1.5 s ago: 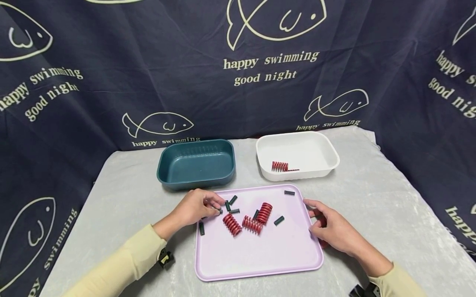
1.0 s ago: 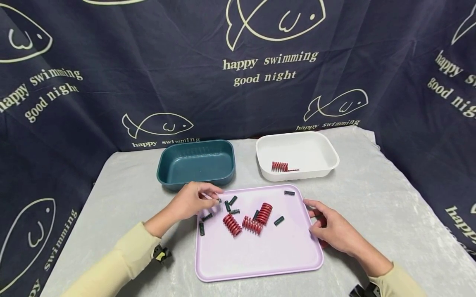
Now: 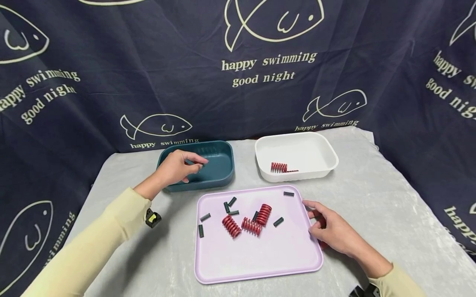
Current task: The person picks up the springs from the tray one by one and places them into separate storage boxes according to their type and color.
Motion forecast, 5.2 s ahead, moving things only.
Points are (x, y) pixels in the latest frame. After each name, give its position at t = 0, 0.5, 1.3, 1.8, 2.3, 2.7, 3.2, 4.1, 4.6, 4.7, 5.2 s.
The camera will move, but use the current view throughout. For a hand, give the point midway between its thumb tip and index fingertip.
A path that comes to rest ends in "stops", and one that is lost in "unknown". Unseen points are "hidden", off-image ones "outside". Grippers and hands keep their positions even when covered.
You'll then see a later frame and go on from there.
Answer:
small dark green spring: (202, 165) (198, 165) (195, 168) (194, 170) hidden hidden hidden hidden hidden hidden hidden
left hand: (208, 165) (203, 165) (199, 166) (198, 169) (199, 164) (210, 161) (223, 173) (238, 202) stops

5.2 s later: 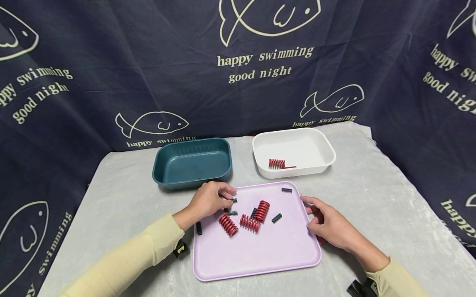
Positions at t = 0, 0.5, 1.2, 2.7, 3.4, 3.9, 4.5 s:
small dark green spring: (234, 200) (232, 196) (214, 174) (196, 161) (195, 164) (193, 166) hidden
left hand: (238, 200) (236, 196) (223, 175) (199, 161) (198, 164) (196, 165) (205, 158)

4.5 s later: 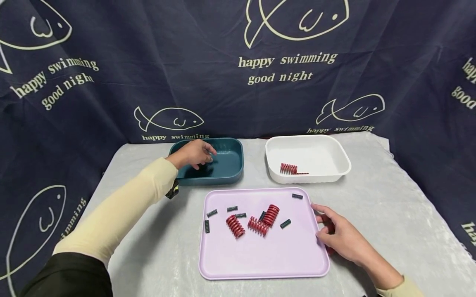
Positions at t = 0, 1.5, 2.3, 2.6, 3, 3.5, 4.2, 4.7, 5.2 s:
small dark green spring: (297, 196) (297, 196) (300, 196) (300, 196) (301, 197) (299, 201) (292, 196) (273, 178) (250, 160)
left hand: (218, 158) (287, 184) (307, 196) (308, 197) (307, 198) (307, 200) (299, 196) (279, 178) (256, 160)

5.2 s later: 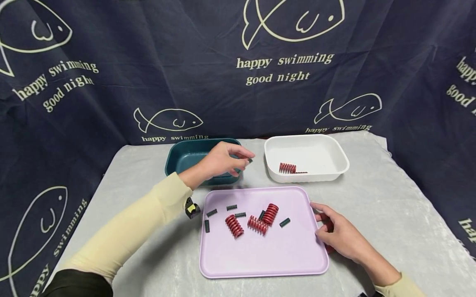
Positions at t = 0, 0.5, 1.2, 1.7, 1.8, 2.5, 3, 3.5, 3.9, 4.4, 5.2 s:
small dark green spring: (249, 161) (227, 152) (211, 156) (206, 160) (203, 160) (201, 164) (203, 168) stops
left hand: (255, 160) (233, 151) (216, 156) (210, 158) (208, 158) (205, 161) (208, 150) (218, 141) (219, 151) (222, 175) (218, 204)

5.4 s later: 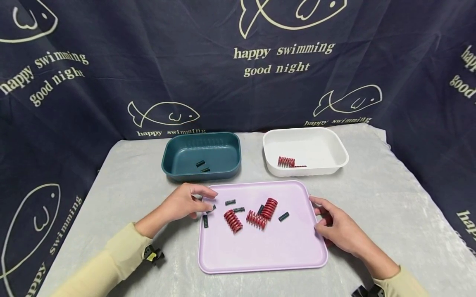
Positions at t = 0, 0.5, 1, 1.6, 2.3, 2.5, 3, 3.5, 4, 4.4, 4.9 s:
small dark green spring: (211, 209) (212, 208) (216, 206) (216, 194) (205, 164) (201, 158) (195, 153) (196, 159) (197, 159) (198, 159) hidden
left hand: (218, 204) (219, 208) (221, 204) (222, 193) (210, 163) (207, 157) (201, 152) (200, 156) (201, 157) (202, 155) (215, 150)

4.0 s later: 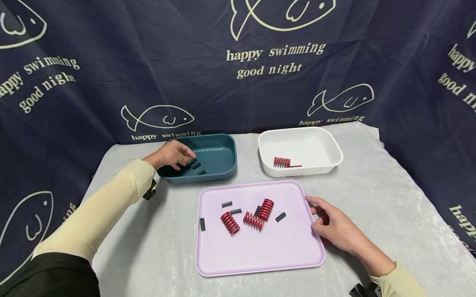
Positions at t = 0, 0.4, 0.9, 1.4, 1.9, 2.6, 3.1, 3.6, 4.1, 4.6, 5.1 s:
small dark green spring: (227, 204) (227, 204) (227, 204) (227, 204) (227, 204) (227, 204) (226, 204) (227, 203) (226, 199) (222, 186) (214, 170)
left hand: (196, 160) (198, 157) (210, 152) (219, 160) (227, 175) (232, 197) (231, 201) (233, 203) (231, 198) (227, 186) (220, 171)

